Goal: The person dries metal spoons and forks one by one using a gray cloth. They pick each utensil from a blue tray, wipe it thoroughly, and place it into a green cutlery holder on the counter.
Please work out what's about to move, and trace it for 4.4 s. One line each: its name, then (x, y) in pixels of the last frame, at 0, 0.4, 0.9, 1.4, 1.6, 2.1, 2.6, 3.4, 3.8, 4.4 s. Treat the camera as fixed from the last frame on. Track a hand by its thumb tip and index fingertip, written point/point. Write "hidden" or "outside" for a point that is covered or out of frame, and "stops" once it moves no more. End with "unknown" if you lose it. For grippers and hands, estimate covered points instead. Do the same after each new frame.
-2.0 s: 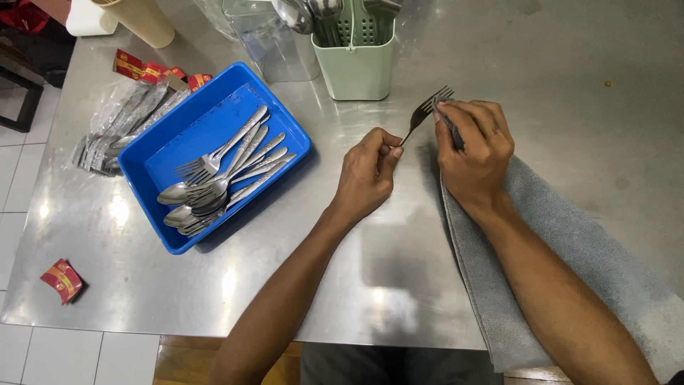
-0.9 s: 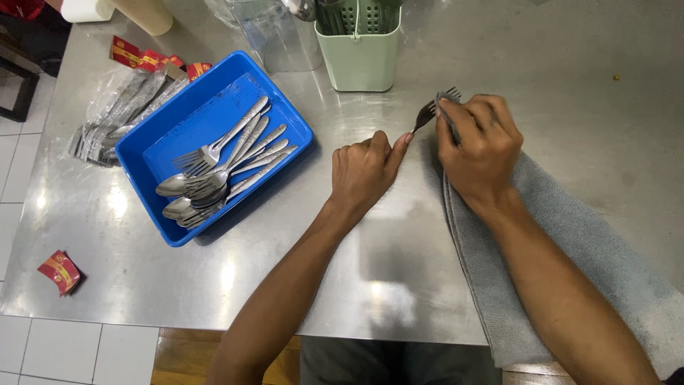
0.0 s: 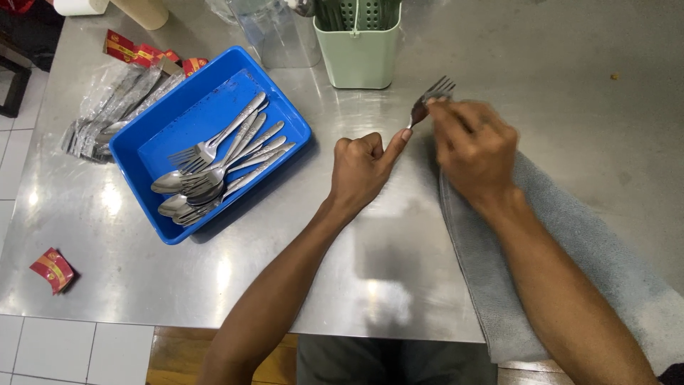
left hand: (406, 134)/(377, 167) (410, 138)/(376, 163) (407, 136)/(378, 168) (410, 148)/(375, 165) (412, 149)/(377, 165) (415, 156)/(376, 165) (402, 151)/(377, 165) (393, 158)/(378, 168) stops
right hand: (437, 107)/(430, 107) (420, 123)/(416, 113) (422, 122)/(418, 114) (426, 120)/(420, 113) (429, 119)/(418, 115) (446, 108)/(434, 109) (432, 114)/(421, 113) (446, 104)/(437, 104) (449, 104)/(440, 102) (453, 101)/(441, 100)

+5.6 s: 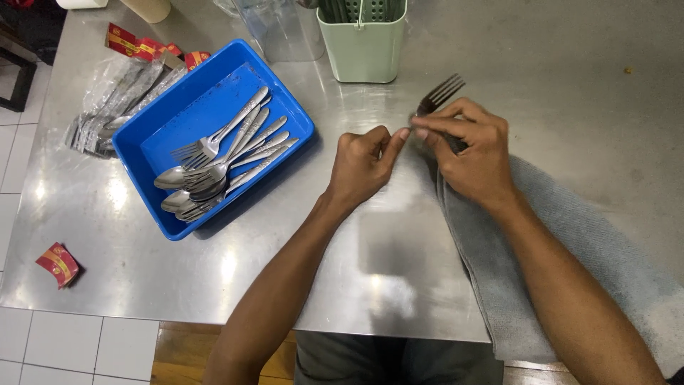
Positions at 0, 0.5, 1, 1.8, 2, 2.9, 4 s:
metal fork: (416, 115) (392, 107) (412, 129) (404, 121) (410, 124) (413, 127) (407, 126)
left hand: (405, 133)/(387, 158) (399, 129)/(404, 112) (402, 140)/(406, 167) (396, 133)/(397, 164) (400, 134)/(401, 160) (403, 140)/(398, 163) (397, 140)/(396, 164)
right hand: (423, 124)/(416, 117) (450, 101)/(448, 89) (448, 95)/(451, 83) (421, 115)/(416, 109) (438, 97)/(436, 89) (440, 103)/(442, 97) (424, 117)/(426, 109)

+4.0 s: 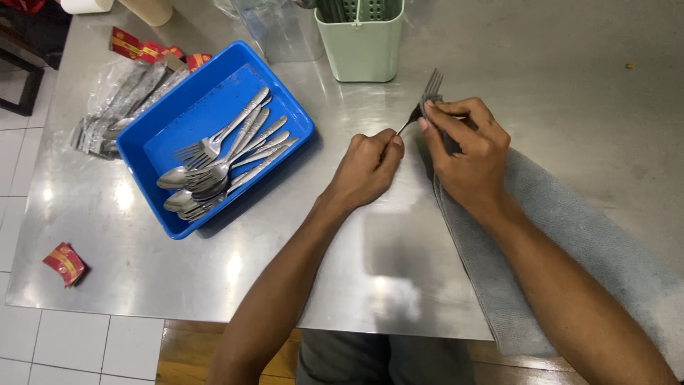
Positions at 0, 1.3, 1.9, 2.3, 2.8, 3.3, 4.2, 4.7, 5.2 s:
metal fork: (407, 124) (406, 123) (412, 129) (410, 131) (408, 125) (409, 126) (410, 115) (419, 117) (433, 121)
left hand: (397, 138)/(396, 162) (399, 138)/(403, 165) (401, 144)/(403, 171) (398, 145)/(400, 172) (402, 136)/(399, 167) (404, 137)/(396, 168) (404, 130)/(397, 165) (399, 130)/(396, 171) (412, 146)/(411, 159)
right hand: (423, 115)/(425, 107) (420, 124)/(419, 110) (443, 100)/(448, 86) (448, 103)/(436, 104) (448, 106)/(430, 108) (444, 101)/(440, 93) (401, 136)/(400, 134) (410, 132)/(418, 139) (419, 126)/(431, 137)

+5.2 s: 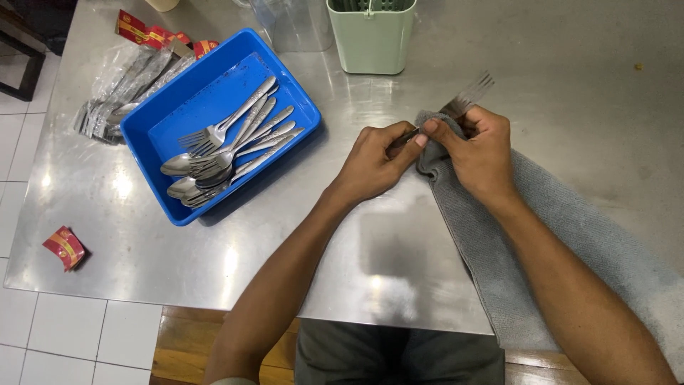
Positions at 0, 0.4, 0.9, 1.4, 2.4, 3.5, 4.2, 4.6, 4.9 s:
metal fork: (440, 115) (436, 112) (397, 102) (375, 92) (376, 92) (353, 89) (399, 103) (436, 107) (430, 124)
gray cloth: (538, 240) (533, 240) (527, 243) (524, 240) (520, 238) (517, 236) (519, 237) (523, 238) (527, 233)
left hand: (419, 140)/(417, 152) (410, 131)/(417, 146) (420, 128)/(408, 119) (408, 120)/(396, 96) (417, 140)/(396, 97) (398, 119)/(388, 96) (413, 129)/(415, 127) (406, 129)/(409, 154) (417, 140)/(415, 151)
right hand: (426, 120)/(437, 131) (423, 127)/(430, 129) (406, 145)/(409, 140) (412, 149)/(422, 135) (408, 159)/(428, 148) (420, 139)/(421, 132) (431, 129)/(437, 119) (430, 125)/(459, 108) (467, 99)/(485, 82)

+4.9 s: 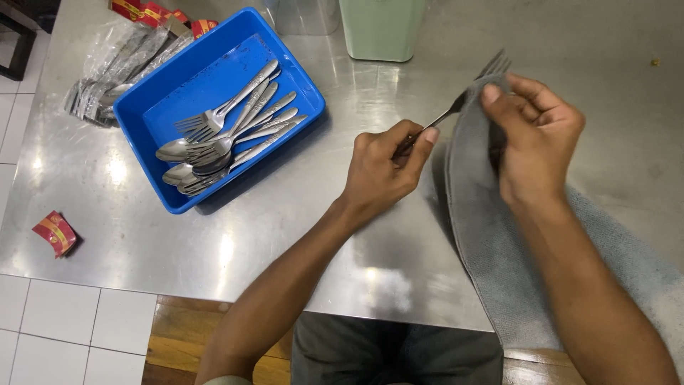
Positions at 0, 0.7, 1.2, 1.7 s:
metal fork: (441, 117) (437, 120) (436, 119) (451, 105)
right hand: (481, 92)/(500, 74) (472, 93)/(474, 116) (486, 84)/(480, 108) (442, 117)/(445, 127)

